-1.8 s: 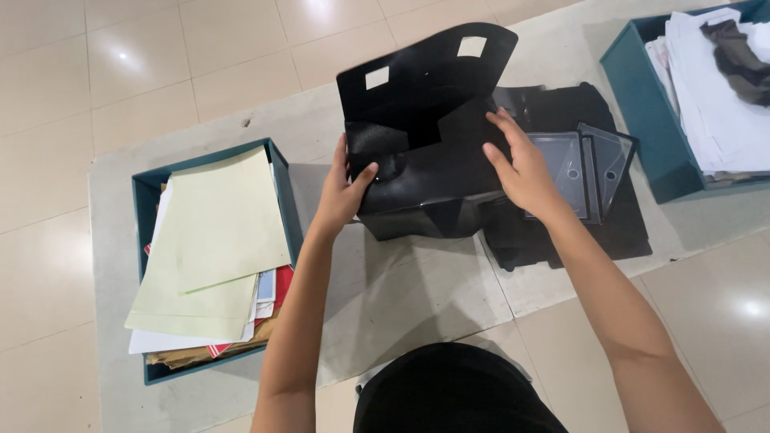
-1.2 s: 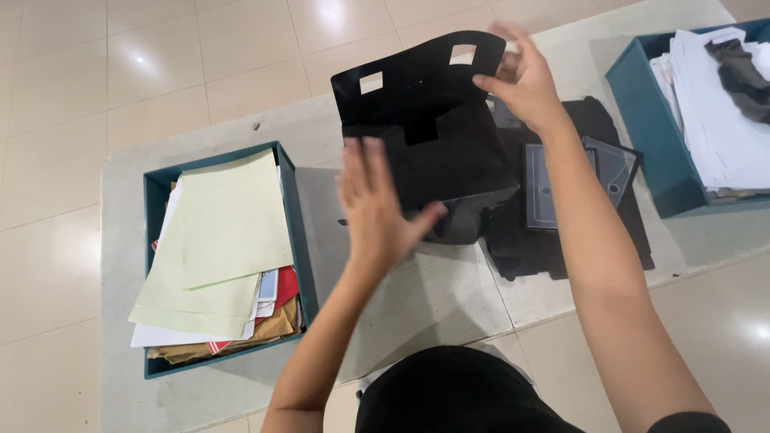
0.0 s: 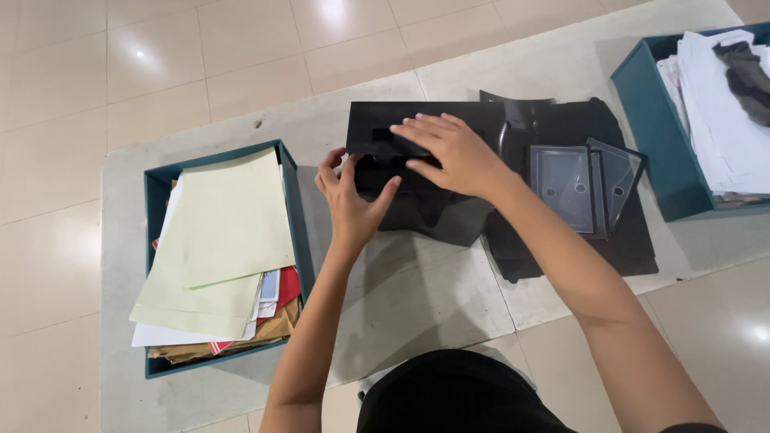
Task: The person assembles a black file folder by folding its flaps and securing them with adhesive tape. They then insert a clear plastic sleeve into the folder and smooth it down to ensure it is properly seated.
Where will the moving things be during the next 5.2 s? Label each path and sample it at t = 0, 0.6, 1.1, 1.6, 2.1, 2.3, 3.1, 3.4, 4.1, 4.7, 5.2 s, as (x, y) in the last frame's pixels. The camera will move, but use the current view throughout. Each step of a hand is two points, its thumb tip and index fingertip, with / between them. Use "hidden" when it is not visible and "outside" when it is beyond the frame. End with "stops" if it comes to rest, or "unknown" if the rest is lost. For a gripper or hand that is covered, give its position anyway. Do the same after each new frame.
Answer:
black plastic folding box: (427, 171) (430, 171) (431, 169) (430, 167) (431, 166) (432, 164) (424, 154) (418, 151) stops
left hand: (395, 182)/(359, 161) (394, 181)/(365, 159) (389, 170)/(383, 153) (390, 166)/(383, 157) (383, 167)/(378, 155) (377, 166)/(372, 148) (468, 161)/(458, 122) (457, 135)/(459, 117) (453, 129)/(461, 113) (454, 135)/(459, 116) (463, 152)/(464, 138)
right hand: (408, 165)/(395, 129) (412, 152)/(391, 137) (407, 161)/(392, 147) (405, 163)/(395, 154) (407, 168)/(398, 160) (407, 167)/(400, 161) (482, 145)/(503, 124) (480, 160)/(484, 151) (481, 167)/(479, 156) (477, 172)/(473, 148) (473, 176)/(476, 155)

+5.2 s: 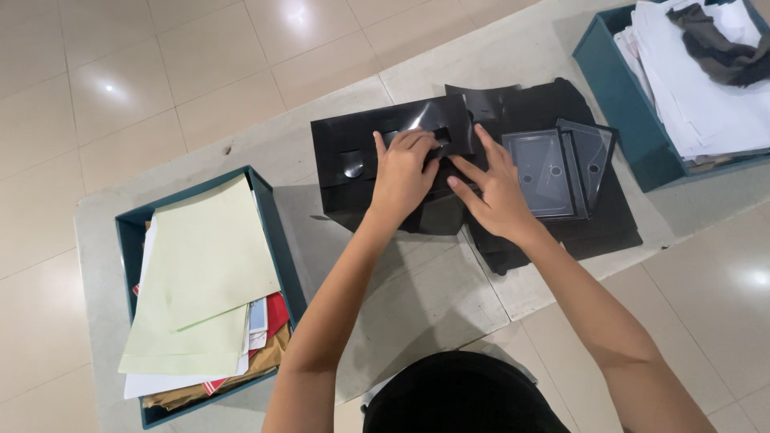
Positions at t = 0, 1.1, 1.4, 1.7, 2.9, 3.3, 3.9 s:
black plastic folding box: (393, 164) (385, 165) (386, 164) (387, 164) (418, 160) (402, 165) (405, 160)
left hand: (437, 161)/(435, 147) (432, 149)/(433, 148) (431, 157)/(433, 150) (432, 158)/(432, 153) (412, 207)/(405, 141) (387, 226)/(341, 149) (335, 176)/(330, 155)
right hand: (450, 183)/(450, 161) (448, 156)/(445, 145) (450, 155)/(447, 141) (448, 157)/(449, 143) (450, 196)/(429, 183) (462, 194)/(468, 156) (481, 150)/(470, 144)

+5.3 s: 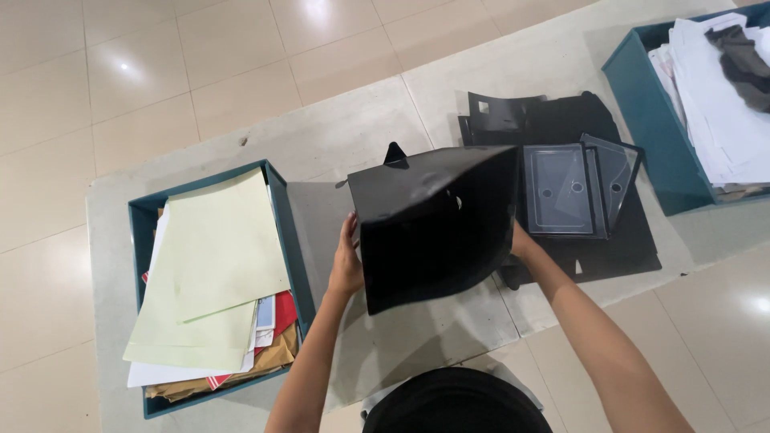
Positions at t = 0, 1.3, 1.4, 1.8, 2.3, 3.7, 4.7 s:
black plastic folding box: (436, 226) (429, 172) (424, 169) (398, 177) (392, 179) (389, 187) (399, 184)
left hand: (379, 252)/(347, 215) (375, 212)/(371, 215) (375, 212)/(367, 207) (366, 214)/(347, 191) (360, 232)/(343, 205) (368, 242)/(338, 213) (363, 247)/(351, 251)
right hand: (472, 225)/(470, 205) (458, 218)/(471, 199) (458, 216)/(478, 218) (456, 234)/(468, 229) (473, 176)/(488, 129) (421, 255)/(453, 210) (442, 237)/(454, 234)

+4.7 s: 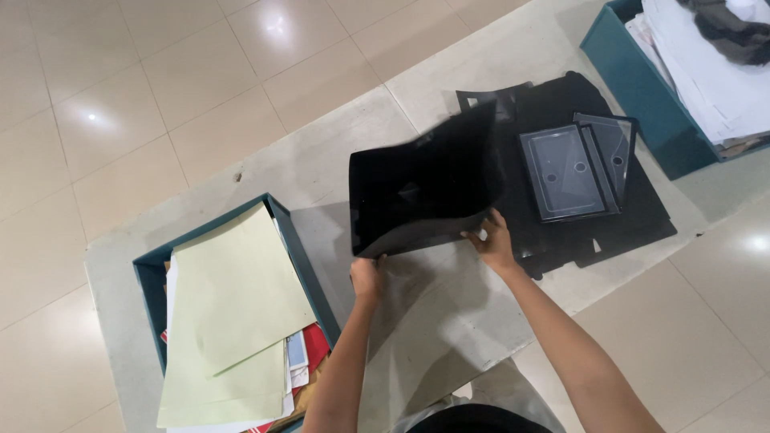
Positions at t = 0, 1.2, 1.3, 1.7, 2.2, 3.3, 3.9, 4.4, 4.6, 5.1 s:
black plastic folding box: (425, 190) (424, 187) (424, 187) (424, 187) (437, 203) (459, 235) stops
clear plastic panel with black frame: (562, 173) (537, 178) (539, 181) (551, 177) (596, 128) (421, 159) (440, 143) (436, 136) (432, 129) (405, 177)
left hand: (384, 256)/(372, 261) (408, 257)/(344, 261) (402, 256)/(340, 262) (350, 272)/(296, 269) (382, 227)/(362, 204) (388, 203)/(390, 193) (409, 201)/(413, 188) (406, 197)/(412, 189) (415, 200)/(417, 189) (403, 201)/(407, 179)
right hand: (464, 234)/(477, 229) (532, 235)/(528, 209) (532, 234)/(529, 216) (545, 228)/(548, 209) (656, 140)/(652, 136) (523, 201)/(562, 130) (523, 150)/(508, 151) (498, 174)/(465, 181) (500, 172)/(471, 183) (519, 135)/(488, 127)

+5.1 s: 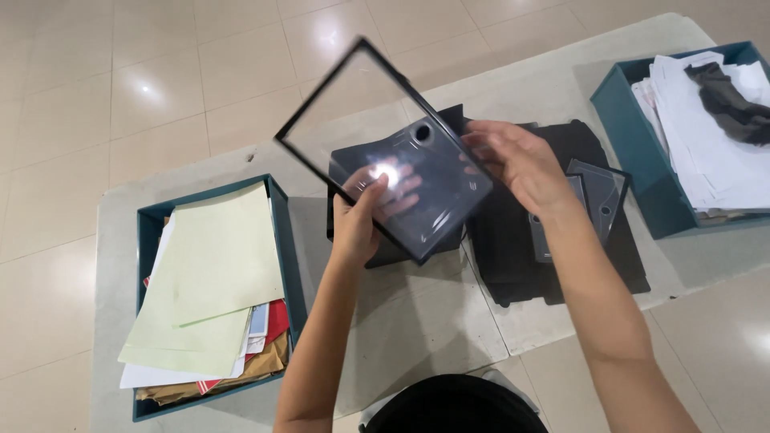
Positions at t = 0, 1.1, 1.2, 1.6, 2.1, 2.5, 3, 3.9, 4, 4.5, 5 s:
clear plastic panel with black frame: (384, 152) (421, 182) (420, 180) (412, 179) (418, 180) (419, 182) (422, 183) (435, 169) (433, 170) (406, 153) (380, 122)
left hand: (379, 174)/(390, 159) (395, 181)/(418, 168) (395, 180)/(416, 167) (385, 176)/(406, 162) (383, 172)/(408, 157) (399, 180)/(402, 167) (395, 179)/(391, 166) (384, 182)/(387, 184) (382, 185)/(386, 188) (361, 175)/(362, 177) (396, 179)/(393, 174)
right hand: (495, 133)/(472, 125) (478, 152)/(465, 165) (477, 152)/(463, 167) (470, 150)/(457, 164) (464, 159)/(449, 151) (486, 152)/(464, 139) (470, 168)/(468, 148) (481, 143)/(468, 133) (482, 141)/(467, 131) (460, 167)/(444, 143) (465, 147)/(460, 122)

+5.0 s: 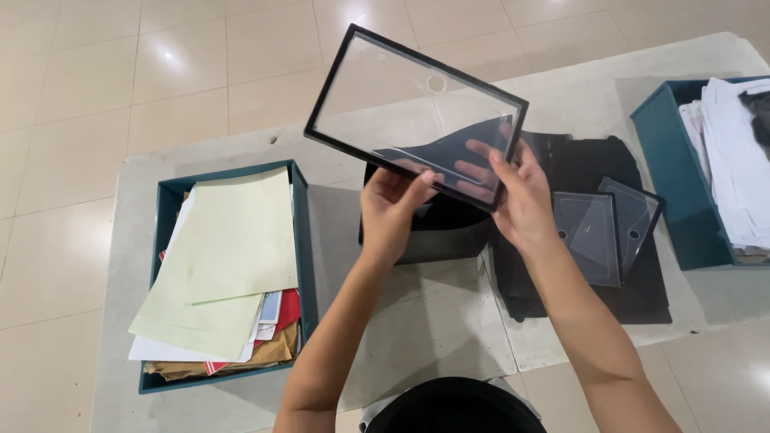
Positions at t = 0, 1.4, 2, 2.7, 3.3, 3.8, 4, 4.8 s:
black plastic folding box: (431, 202) (436, 197) (434, 278) (407, 286) (423, 259) (410, 248) (412, 249) (426, 264)
clear plastic panel with black frame: (416, 117) (447, 163) (465, 152) (401, 184) (414, 179) (414, 188) (411, 185) (431, 177)
left hand: (427, 177)/(424, 171) (387, 228)/(379, 222) (400, 199)/(388, 195) (357, 196)/(356, 197) (373, 191)/(365, 191) (372, 191)/(371, 188) (369, 192)/(367, 190) (385, 203)/(380, 194)
right hand: (500, 152)/(497, 127) (521, 150)/(510, 127) (573, 131)/(505, 135) (453, 184)/(455, 192) (470, 175)/(465, 178) (469, 189)/(461, 193) (458, 184)/(451, 178) (408, 173)/(406, 166)

